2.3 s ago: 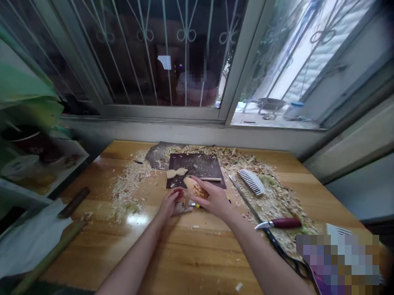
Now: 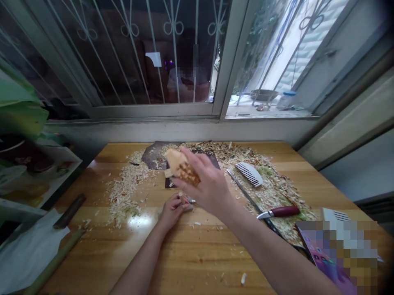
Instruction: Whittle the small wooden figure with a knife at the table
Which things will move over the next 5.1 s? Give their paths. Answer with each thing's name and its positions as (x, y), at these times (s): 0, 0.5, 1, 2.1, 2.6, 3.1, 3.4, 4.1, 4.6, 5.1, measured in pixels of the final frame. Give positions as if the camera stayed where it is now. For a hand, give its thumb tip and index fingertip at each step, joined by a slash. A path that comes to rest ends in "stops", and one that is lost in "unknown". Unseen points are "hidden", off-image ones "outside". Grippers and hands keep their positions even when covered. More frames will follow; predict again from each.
rough wooden mallet: (182, 167) (176, 182) (176, 188) (186, 170) (179, 189) (183, 181) (191, 168) (189, 168) (184, 183) (193, 179)
right hand: (175, 181)/(180, 153) (177, 183)/(181, 165) (173, 192)/(176, 170) (177, 180)/(182, 158) (174, 193)/(178, 169) (177, 189)/(182, 165) (182, 179)/(189, 154) (178, 179)/(185, 156) (178, 182)/(182, 164) (185, 176)/(182, 169)

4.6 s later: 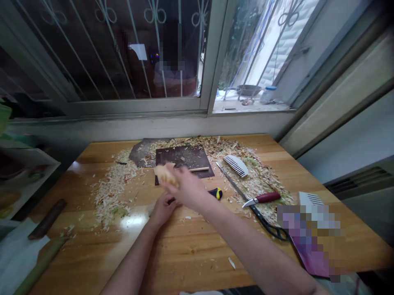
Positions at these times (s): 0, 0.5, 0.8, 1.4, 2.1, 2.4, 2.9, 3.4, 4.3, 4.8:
rough wooden mallet: (168, 177) (180, 173) (202, 169) (186, 152) (183, 173) (202, 190) (210, 211) stops
small wooden block being carved: (160, 208) (170, 204) (172, 204) (170, 205) (169, 206) (168, 207) (167, 207) (169, 213) (180, 213) (174, 209)
small wooden-handled chisel: (176, 193) (176, 193) (175, 192) (174, 192) (175, 192) (174, 191) (172, 197) (176, 210) (191, 206) (186, 205)
left hand: (180, 200)/(181, 199) (180, 199)/(181, 200) (179, 197)/(182, 197) (176, 198)/(180, 198) (177, 198)/(181, 198) (175, 197)/(180, 194) (174, 209)/(168, 202) (170, 207)/(169, 210) (176, 215)/(179, 203) (181, 208)/(180, 216)
right hand: (166, 177)/(169, 159) (172, 171)/(170, 164) (189, 163)/(183, 160) (171, 169)/(179, 142) (178, 185)/(181, 164) (196, 199)/(198, 180) (208, 216)/(203, 202) (172, 227)/(174, 218) (190, 212)/(188, 219) (191, 206)/(183, 193)

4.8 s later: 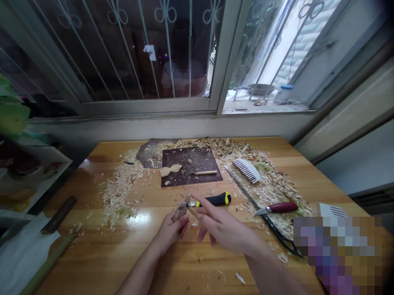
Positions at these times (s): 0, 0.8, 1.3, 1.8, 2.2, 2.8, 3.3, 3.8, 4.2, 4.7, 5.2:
small wooden block being carved: (180, 214) (179, 216) (178, 212) (182, 219) (178, 213) (179, 216) (182, 241) (178, 209) (174, 217) (181, 229) (177, 229)
small wooden-handled chisel: (193, 212) (203, 219) (190, 205) (198, 211) (189, 208) (192, 208) (203, 230) (189, 203) (187, 204) (199, 194) (194, 199)
left hand: (188, 214)/(186, 222) (191, 218)/(183, 224) (182, 212)/(181, 215) (188, 226)/(187, 227) (187, 214)/(183, 219) (184, 223)/(182, 224) (191, 260)/(183, 253) (192, 213)/(183, 218) (173, 207)/(181, 218) (176, 210)/(190, 234) (185, 209)/(185, 215)
right hand: (199, 215)/(191, 199) (196, 214)/(188, 209) (190, 208)/(188, 215) (200, 212)/(205, 222) (191, 210)/(190, 214) (194, 210)/(198, 218) (207, 229)/(209, 235) (193, 206)/(191, 208) (188, 205)/(183, 208) (193, 196)/(195, 205) (190, 203)/(197, 212)

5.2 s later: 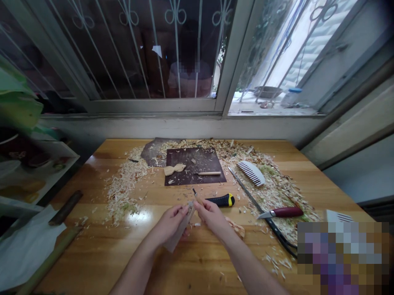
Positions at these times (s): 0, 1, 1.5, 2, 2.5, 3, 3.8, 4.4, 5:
small wooden block being carved: (180, 228) (175, 211) (186, 216) (191, 226) (192, 226) (195, 222) (170, 226) (175, 210) (180, 210)
small wooden-handled chisel: (198, 199) (189, 209) (189, 209) (189, 210) (191, 210) (194, 197) (194, 215) (195, 219) (195, 219)
yellow and black utility knife: (217, 201) (217, 201) (217, 201) (217, 201) (217, 201) (217, 201) (217, 201) (209, 194) (208, 201)
left hand: (189, 208)/(189, 214) (162, 194)/(173, 198) (173, 198)/(181, 200) (194, 221)/(197, 233) (195, 222)/(203, 228) (193, 206)/(198, 202) (173, 198)/(182, 205) (188, 204)/(185, 206) (194, 210)/(190, 208)
right hand: (194, 202)/(200, 211) (193, 215)/(187, 208) (189, 208)/(185, 217) (196, 212)/(201, 233) (197, 210)/(204, 230) (200, 204)/(187, 208) (203, 208)/(202, 208) (208, 197)/(210, 195) (202, 203)/(201, 198)

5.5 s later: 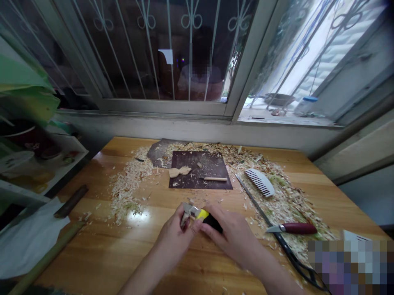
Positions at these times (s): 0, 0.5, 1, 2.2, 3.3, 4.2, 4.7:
small wooden block being carved: (187, 216) (187, 216) (187, 214) (193, 201) (191, 207) stops
yellow and black utility knife: (210, 220) (212, 222) (212, 220) (224, 216) (202, 239) (203, 243) (206, 239)
left hand: (199, 222)/(195, 214) (198, 218)/(196, 219) (198, 214)/(197, 217) (172, 192)/(167, 190) (183, 201)/(192, 219) (185, 200)/(189, 218) (187, 199)/(193, 218)
right hand: (202, 225)/(202, 217) (202, 229)/(203, 220) (202, 226)/(204, 216) (212, 199)/(214, 203) (201, 236)/(196, 239) (204, 230)/(204, 245) (208, 225)/(206, 244)

